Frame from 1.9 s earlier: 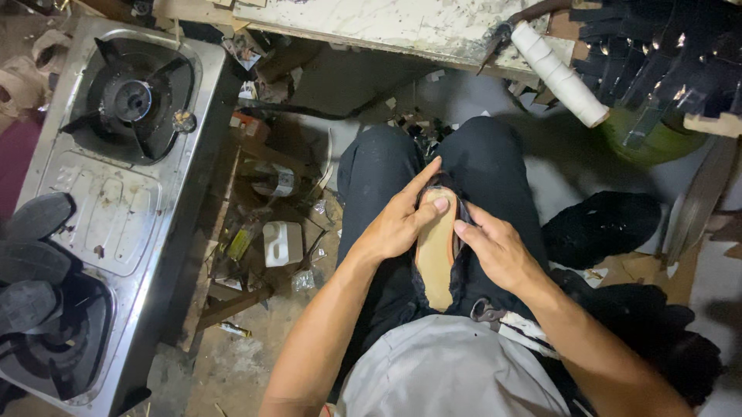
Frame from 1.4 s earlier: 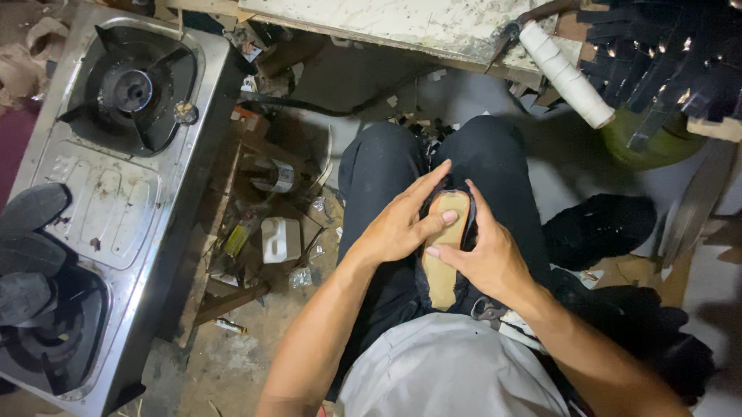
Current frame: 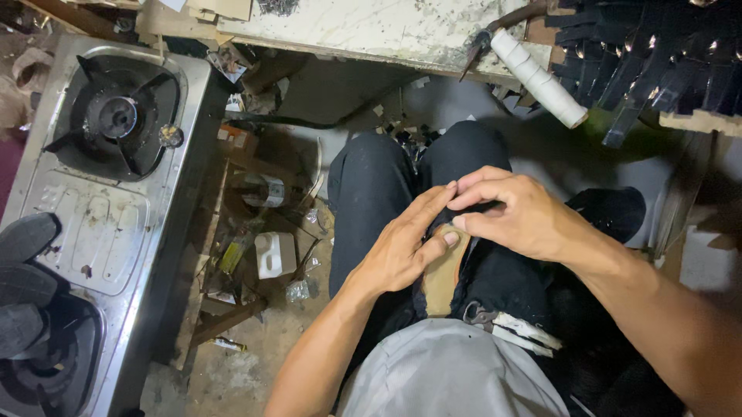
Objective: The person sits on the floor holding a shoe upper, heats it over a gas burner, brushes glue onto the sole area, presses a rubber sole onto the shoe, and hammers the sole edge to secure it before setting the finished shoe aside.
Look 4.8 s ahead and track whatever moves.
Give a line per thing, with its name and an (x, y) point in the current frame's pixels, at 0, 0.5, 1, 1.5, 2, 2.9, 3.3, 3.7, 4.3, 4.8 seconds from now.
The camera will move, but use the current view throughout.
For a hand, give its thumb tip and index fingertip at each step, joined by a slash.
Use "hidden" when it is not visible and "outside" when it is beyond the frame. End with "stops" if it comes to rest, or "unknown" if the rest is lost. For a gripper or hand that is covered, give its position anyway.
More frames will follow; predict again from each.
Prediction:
black shoe upper on a wooden last: (443, 264) (442, 268) (444, 268) (452, 263) (451, 255) (240, 141) outside (216, 91) (398, 181) (407, 177)
pincers with white-wrapped handles: (508, 327) (508, 327) (508, 327) (508, 327) (508, 327) (508, 327) (508, 327) (508, 327) (512, 292) (430, 261)
left hand: (452, 239)/(454, 184) (450, 246)/(453, 191) (453, 294)/(418, 211) (457, 289)/(433, 218) (455, 271)/(441, 207) (267, 205)/(220, 164) (58, 72)/outside (215, 161)/(169, 100) (331, 218)/(346, 201) (374, 217)/(372, 184)
right hand: (466, 221)/(458, 208) (461, 229)/(458, 215) (468, 289)/(462, 247) (462, 278)/(468, 245) (480, 244)/(479, 218) (484, 240)/(481, 226) (476, 258)/(474, 242) (488, 280)/(482, 261) (524, 279)/(514, 264) (450, 264)/(439, 249)

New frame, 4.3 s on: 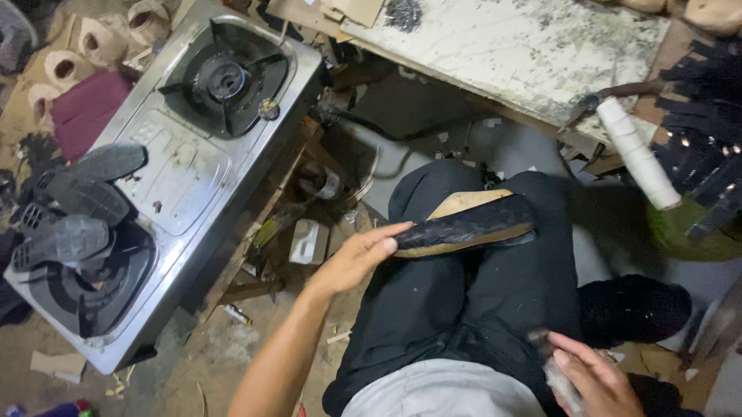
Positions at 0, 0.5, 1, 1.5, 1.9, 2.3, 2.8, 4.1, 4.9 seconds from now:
black shoe upper on a wooden last: (466, 224) (481, 225) (497, 235) (498, 234) (505, 230) (507, 231) (508, 234) (496, 235) (511, 229)
pincers with white-wrapped handles: (556, 371) (499, 321) (534, 322) (534, 303) (564, 289) (585, 284) (614, 276) (551, 302) (547, 315)
left hand: (392, 240)/(407, 226) (436, 252)/(443, 220) (453, 274)/(466, 245) (467, 260)/(488, 239) (481, 255)/(498, 228) (493, 250)/(504, 218) (484, 239)/(503, 211) (457, 267)/(470, 214) (506, 247)/(526, 203)
right hand: (558, 356)/(549, 338) (491, 319)/(482, 300) (497, 315)/(492, 272) (499, 307)/(495, 270) (512, 295)/(511, 267) (531, 287)/(533, 270) (529, 275)/(541, 268) (491, 286)/(502, 278) (502, 304)/(509, 312)

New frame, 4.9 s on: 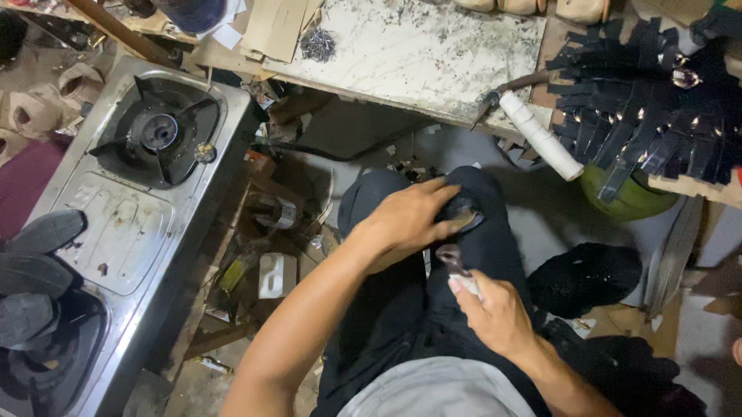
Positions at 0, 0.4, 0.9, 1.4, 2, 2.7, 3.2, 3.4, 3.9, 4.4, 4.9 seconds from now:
black shoe upper on a wooden last: (448, 215) (453, 193) (438, 225) (434, 228) (442, 227) (442, 228) (447, 228) (447, 224) (451, 216) (450, 210) (439, 215)
pincers with white-wrapped handles: (460, 276) (478, 303) (430, 288) (432, 281) (433, 280) (461, 268) (458, 266) (459, 262) (472, 253) (472, 232) (489, 249)
left hand: (447, 232)/(456, 189) (425, 207)/(416, 165) (385, 268)/(397, 232) (394, 272)/(405, 237) (413, 253)/(420, 222) (410, 260)/(423, 225) (429, 249)/(428, 220) (432, 245)/(434, 214) (423, 234)/(431, 197) (416, 240)/(419, 199) (404, 256)/(387, 212)
right hand: (454, 285)/(464, 292) (472, 300)/(459, 297) (434, 299)/(422, 286) (436, 299)/(434, 265) (435, 293)/(433, 273) (467, 285)/(460, 251) (466, 288)/(470, 258) (470, 285)/(472, 254) (462, 258)/(472, 252) (467, 242)/(480, 246) (457, 245)/(461, 238)

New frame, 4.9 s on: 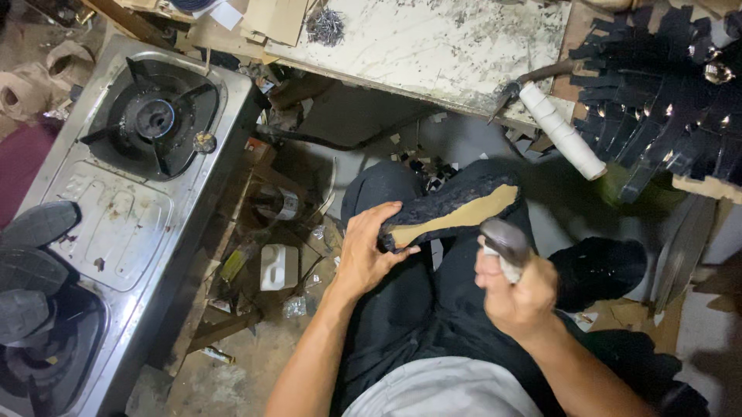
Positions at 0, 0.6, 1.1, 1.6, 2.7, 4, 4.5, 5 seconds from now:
black shoe upper on a wooden last: (450, 212) (446, 297) (471, 308) (466, 311) (470, 321) (458, 314) (458, 311) (415, 213)
pincers with white-wrapped handles: (504, 251) (502, 274) (517, 284) (504, 299) (507, 306) (481, 297) (519, 322) (434, 241)
left hand: (412, 253)/(396, 208) (429, 280)/(445, 225) (486, 278)/(493, 229) (480, 276)/(490, 236) (485, 282)/(494, 254) (447, 234)/(461, 243) (444, 235)/(459, 244) (381, 212)/(388, 188)
right hand: (471, 246)/(474, 238) (496, 288)/(484, 274) (533, 309)/(518, 259) (503, 313)/(505, 270) (508, 329)/(515, 283) (483, 311)/(496, 302) (493, 312)/(499, 307) (429, 255)/(433, 246)

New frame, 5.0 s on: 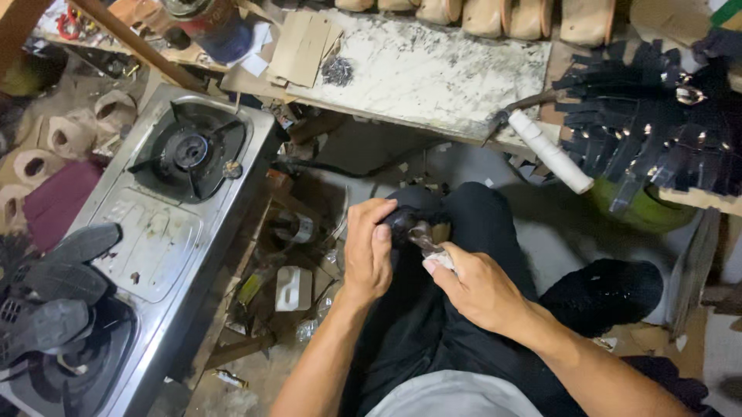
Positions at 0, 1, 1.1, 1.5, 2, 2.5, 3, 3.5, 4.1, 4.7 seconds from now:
black shoe upper on a wooden last: (415, 225) (409, 235) (410, 236) (413, 240) (416, 245) (416, 250) (415, 252) (416, 254) (413, 249) (409, 247)
pincers with white-wrapped handles: (436, 254) (412, 262) (418, 269) (417, 280) (415, 293) (426, 305) (414, 302) (414, 311) (415, 312) (417, 292)
left hand: (384, 224)/(391, 204) (379, 245)/(384, 218) (383, 247)/(388, 220) (383, 253)/(390, 231) (387, 263)/(393, 243) (394, 274)/(398, 254) (394, 278)/(396, 257) (393, 280)/(392, 259) (380, 275)/(379, 257) (371, 265)/(369, 253)
right hand: (431, 266)/(436, 259) (421, 279)/(409, 237) (423, 284)/(414, 243) (419, 292)/(415, 253) (420, 304)/(417, 268) (424, 315)/(425, 272) (423, 319)/(419, 275) (418, 322)/(416, 286) (411, 312)/(406, 314) (420, 305)/(420, 293)

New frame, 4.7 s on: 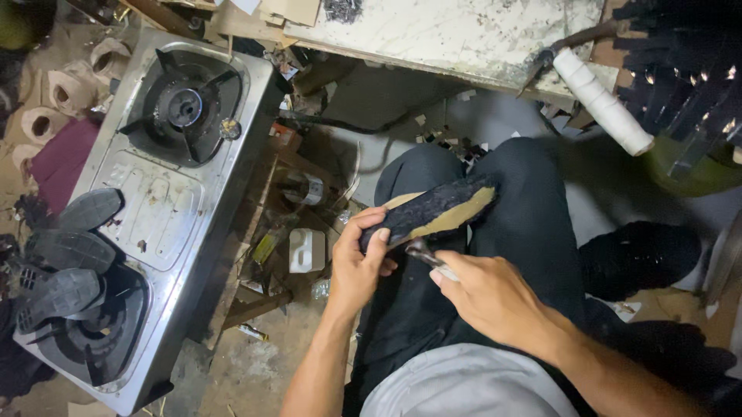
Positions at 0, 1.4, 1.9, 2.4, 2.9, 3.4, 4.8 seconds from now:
black shoe upper on a wooden last: (429, 213) (476, 211) (483, 207) (481, 208) (479, 203) stops
pincers with white-wrapped handles: (437, 264) (488, 308) stops
hammer with white-wrapped handle: (591, 89) (539, 242) (486, 249) (527, 307) (487, 251) (484, 247) (478, 230)
left hand: (386, 233)/(384, 219) (419, 208)/(425, 197) (419, 206)/(426, 196) (415, 203)/(427, 193) (420, 223)/(415, 184) (444, 219)/(425, 171) (445, 226)/(422, 179)
right hand: (440, 279)/(440, 265) (514, 245)/(531, 243) (482, 282)/(487, 247) (488, 289)/(494, 263) (480, 264)/(489, 231) (484, 268)/(490, 230) (478, 272)/(471, 259)

